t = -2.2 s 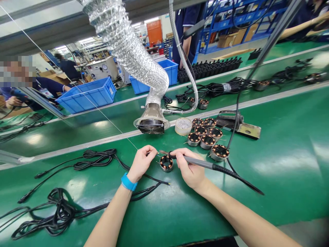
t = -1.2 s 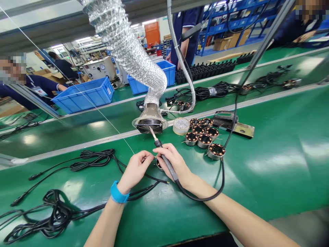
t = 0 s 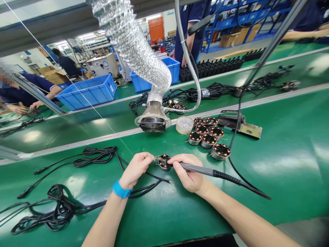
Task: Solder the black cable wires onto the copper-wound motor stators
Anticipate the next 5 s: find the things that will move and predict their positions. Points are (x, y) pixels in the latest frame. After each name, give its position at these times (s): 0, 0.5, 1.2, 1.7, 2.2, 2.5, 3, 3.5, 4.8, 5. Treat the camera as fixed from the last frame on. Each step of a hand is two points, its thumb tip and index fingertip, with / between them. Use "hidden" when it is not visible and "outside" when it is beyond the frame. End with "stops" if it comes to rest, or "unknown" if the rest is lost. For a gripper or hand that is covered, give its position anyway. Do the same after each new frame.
grey soldering iron: (190, 167) (192, 166) (190, 166) (169, 162) (168, 166) (167, 166) (170, 163) (175, 167) (190, 185) (190, 185)
thin solder wire: (104, 119) (104, 120) (104, 121) (104, 118) (106, 113) (104, 112) (102, 112) (101, 113) stops
right hand: (175, 162)/(169, 165) (177, 161)/(170, 163) (176, 160)/(169, 162) (162, 158)/(155, 149) (162, 161)/(154, 154) (161, 164)/(154, 156) (161, 165)/(158, 152) (166, 164)/(162, 157) (178, 174)/(170, 177) (178, 173)/(170, 177)

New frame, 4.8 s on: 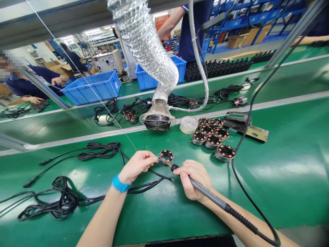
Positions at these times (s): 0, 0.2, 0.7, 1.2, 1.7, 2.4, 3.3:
grey soldering iron: (195, 184) (195, 184) (196, 183) (197, 182) (191, 179) (171, 162) (186, 163)
bundled black power cable: (99, 150) (99, 150) (99, 151) (100, 151) (100, 151) (92, 154) (102, 149)
thin solder wire: (108, 110) (108, 110) (108, 111) (107, 108) (108, 111) (105, 102) (100, 110)
left hand: (161, 158)/(157, 163) (161, 157)/(157, 163) (161, 157)/(157, 162) (158, 158)/(154, 160) (161, 156)/(157, 159) (163, 157)/(160, 163) (113, 141)/(107, 140)
right hand: (183, 172)/(175, 175) (183, 171)/(175, 175) (183, 171)/(175, 174) (184, 170)/(176, 172) (179, 166)/(173, 165) (166, 157)/(159, 151) (180, 157)/(177, 147)

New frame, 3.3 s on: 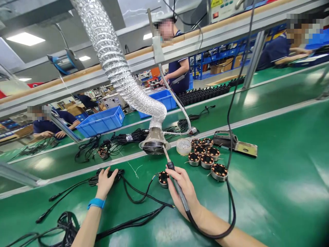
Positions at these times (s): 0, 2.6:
grey soldering iron: (177, 185) (183, 176)
bundled black power cable: (105, 178) (112, 173)
left hand: (115, 170)/(110, 169) (123, 130)/(121, 129)
right hand: (172, 180)/(167, 170) (177, 175)/(173, 166)

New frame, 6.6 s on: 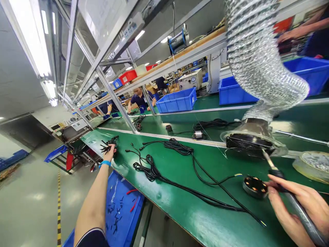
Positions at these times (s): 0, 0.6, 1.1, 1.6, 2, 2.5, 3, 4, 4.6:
grey soldering iron: (293, 199) outside outside outside outside outside outside outside (319, 224)
copper-wound motor stator: (255, 187) (255, 187) (255, 187) (255, 187) (255, 187) (255, 187) (255, 187) (251, 174) (248, 173)
copper-wound motor stator: outside outside outside outside outside outside outside (327, 228) (288, 206)
black power cable with plug: (109, 147) (135, 169) (145, 168) stops
thin solder wire: hidden hidden (201, 123) (211, 116) (203, 118) (204, 118) (204, 118) (210, 117) (206, 123)
left hand: (115, 145)/(116, 146) (137, 154)/(141, 152) (239, 159)/(235, 158) (242, 167)/(240, 174) (247, 179)/(243, 183) (247, 178)/(243, 183) (249, 176)/(241, 182) (254, 182)/(258, 181) (279, 195)/(276, 202)
right hand: (268, 187)/(270, 174) outside/(319, 191) outside outside outside outside outside outside/(323, 225) (288, 214)/(280, 192)

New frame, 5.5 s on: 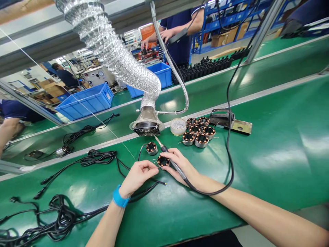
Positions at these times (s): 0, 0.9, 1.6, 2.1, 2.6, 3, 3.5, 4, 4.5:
grey soldering iron: (174, 164) (176, 161) (164, 161) (164, 163) (159, 170) (163, 163) (165, 161) (176, 168) (178, 165)
copper-wound motor stator: (164, 161) (164, 160) (159, 161) (158, 163) (154, 167) (158, 163) (156, 163) stops
thin solder wire: (104, 124) (106, 122) (94, 118) (97, 121) (97, 119) (96, 122) (98, 118) stops
left hand: (160, 169)/(159, 171) (161, 177)/(158, 179) (151, 163)/(152, 169) (150, 165)/(149, 170) (154, 169)/(155, 172) (151, 165)/(151, 170) (149, 160)/(149, 164) stops
right hand: (166, 166)/(161, 155) (166, 165)/(163, 153) (155, 162)/(149, 152) (153, 164)/(151, 156) (152, 165)/(144, 159) (156, 163)/(149, 157) (158, 158)/(151, 151) (162, 164)/(158, 168) (164, 161)/(159, 164)

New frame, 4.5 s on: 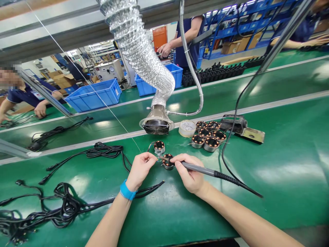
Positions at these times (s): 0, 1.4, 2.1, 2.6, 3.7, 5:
grey soldering iron: (192, 166) (170, 163) (169, 166) (195, 167) (197, 164) (173, 166)
thin solder wire: (111, 112) (112, 111) (112, 117) (112, 118) (113, 119) (115, 117)
left hand: (158, 158)/(157, 161) (159, 159)/(159, 164) (159, 161)/(157, 166) (160, 162)/(157, 165) (160, 161)/(157, 165) (164, 164)/(161, 168)
right hand: (177, 160)/(172, 163) (164, 160)/(157, 150) (166, 163)/(155, 155) (180, 162)/(175, 163) (182, 159)/(177, 160) (167, 163)/(160, 154)

